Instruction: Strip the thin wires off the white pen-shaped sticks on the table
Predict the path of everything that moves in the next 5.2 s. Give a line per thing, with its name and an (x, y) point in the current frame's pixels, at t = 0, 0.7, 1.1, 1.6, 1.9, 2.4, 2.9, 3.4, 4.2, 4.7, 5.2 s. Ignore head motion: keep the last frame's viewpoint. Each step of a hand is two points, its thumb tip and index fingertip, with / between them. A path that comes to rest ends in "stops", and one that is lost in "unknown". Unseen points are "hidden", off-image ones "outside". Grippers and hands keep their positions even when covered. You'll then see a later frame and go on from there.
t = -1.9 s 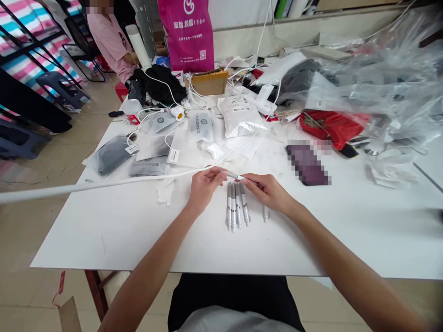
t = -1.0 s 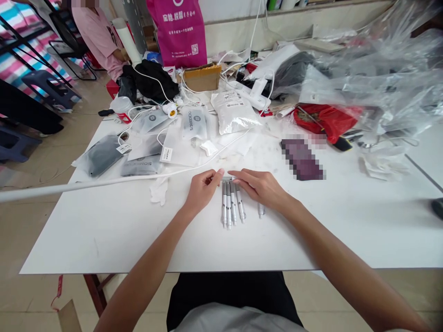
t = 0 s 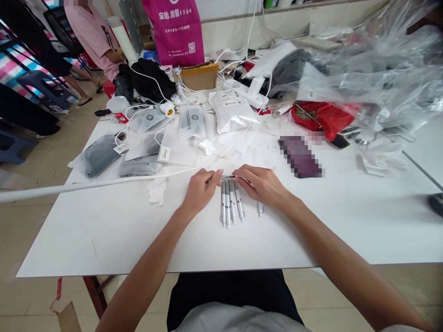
white pen with grey grip: (228, 177) (226, 170) (227, 171) (227, 171) (227, 170) (225, 180) (218, 167) (232, 177) (233, 165) (234, 166) (266, 142)
left hand: (222, 171)/(221, 189) (216, 171)/(222, 169) (222, 173)/(221, 174) (222, 173)/(222, 174) (220, 173)/(219, 171) (229, 181)/(230, 180) (216, 169)/(217, 173) (224, 179)/(229, 178) (228, 175)/(234, 174) (231, 179)/(236, 176) (230, 175)/(235, 177)
right hand: (236, 180)/(232, 178) (244, 172)/(239, 171) (245, 173)/(239, 172) (244, 173)/(239, 172) (245, 172)/(240, 171) (235, 181)/(230, 180) (252, 165)/(247, 162) (240, 180)/(229, 174) (237, 161)/(242, 143) (239, 160)/(243, 144) (265, 141)/(272, 130)

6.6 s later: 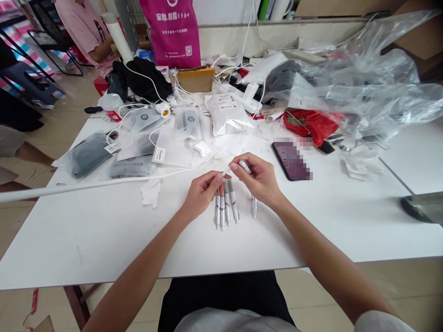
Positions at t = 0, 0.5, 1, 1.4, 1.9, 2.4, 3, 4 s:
white pen with grey grip: (235, 167) (245, 164) (231, 173) (254, 157) (233, 171) (233, 171) (232, 171) (251, 157)
left hand: (224, 175)/(230, 180) (223, 175)/(230, 179) (225, 176)/(229, 180) (217, 171)/(227, 174) (225, 176)/(221, 192) (225, 177)/(227, 179) (225, 177)/(227, 179) (226, 178)/(228, 184)
right hand: (230, 166)/(231, 168) (234, 162)/(235, 165) (224, 173)/(225, 174) (242, 154)/(243, 160) (224, 172)/(227, 175) (226, 173)/(228, 175) (223, 177)/(226, 176) (255, 147)/(254, 155)

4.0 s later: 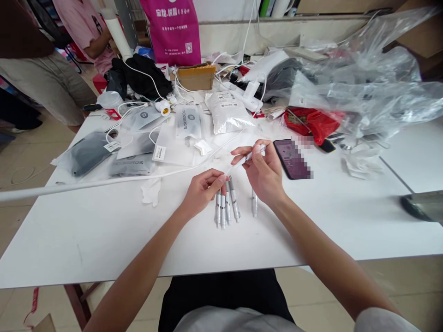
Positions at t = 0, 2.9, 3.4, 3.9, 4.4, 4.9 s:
white pen with grey grip: (252, 155) (219, 172) (214, 171) (216, 171) (224, 169) (225, 168)
left hand: (227, 176)/(228, 183) (224, 175)/(226, 175) (220, 173)/(220, 180) (223, 175)/(222, 179) (228, 177)/(229, 172) (229, 181)/(222, 169)

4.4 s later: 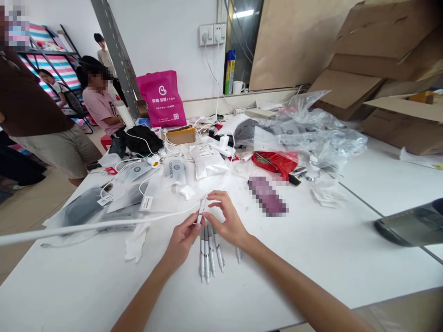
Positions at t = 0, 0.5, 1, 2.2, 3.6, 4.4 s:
white pen with grey grip: (200, 216) (203, 214) (207, 213) (207, 217) (207, 216) (211, 209)
right hand: (205, 215)/(205, 199) (202, 217)/(201, 202) (200, 218)/(204, 204) (201, 218)/(205, 209) (202, 220)/(209, 216) (214, 200)/(215, 198)

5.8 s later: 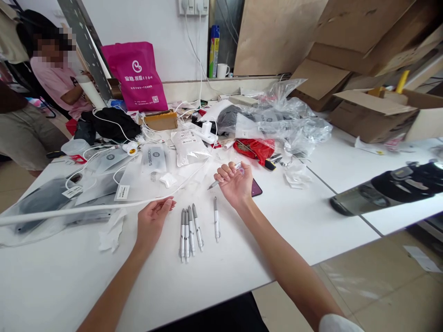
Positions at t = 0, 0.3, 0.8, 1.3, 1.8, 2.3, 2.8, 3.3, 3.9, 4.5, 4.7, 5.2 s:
white pen with grey grip: (225, 177) (223, 176) (223, 175) (251, 198) (226, 216) (217, 214) (221, 223) stops
white pen with grey grip: (183, 235) (183, 235) (183, 235) (183, 235) (183, 235) (174, 241) (164, 244) (172, 203) (184, 202) stops
left hand: (173, 200)/(172, 199) (175, 202)/(174, 201) (176, 203)/(176, 202) (182, 213)/(181, 210) (180, 213)/(182, 212) (178, 215)/(182, 211) (178, 218)/(178, 214) (159, 201)/(162, 198) (172, 204)/(172, 208) (175, 206)/(178, 203) (174, 205)/(173, 200) (180, 207)/(177, 204)
right hand: (241, 160)/(238, 173) (240, 156)/(234, 169) (240, 158)/(234, 166) (256, 202)/(250, 199) (226, 242)/(222, 225) (211, 246)/(206, 218) (218, 245)/(211, 216) (202, 191)/(194, 180) (192, 206)/(192, 206) stops

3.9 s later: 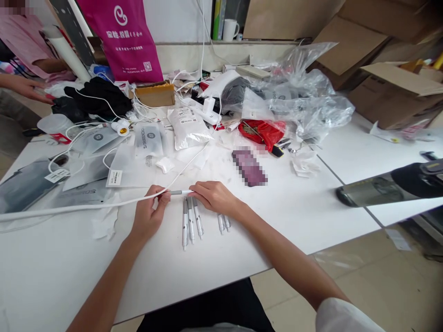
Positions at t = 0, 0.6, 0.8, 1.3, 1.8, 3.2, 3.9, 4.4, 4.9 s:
left hand: (169, 192)/(169, 196) (173, 195)/(176, 190) (172, 193)/(170, 187) (178, 196)/(175, 191) (173, 193)/(175, 205) (172, 194)/(173, 198) (174, 195)/(173, 194) stops
right hand: (191, 195)/(191, 194) (190, 195)/(191, 192) (189, 196)/(190, 192) (192, 194)/(192, 193) (195, 190)/(192, 191) (201, 182)/(197, 183) (200, 183)/(196, 185) (200, 183)/(198, 184) (198, 186)/(195, 188)

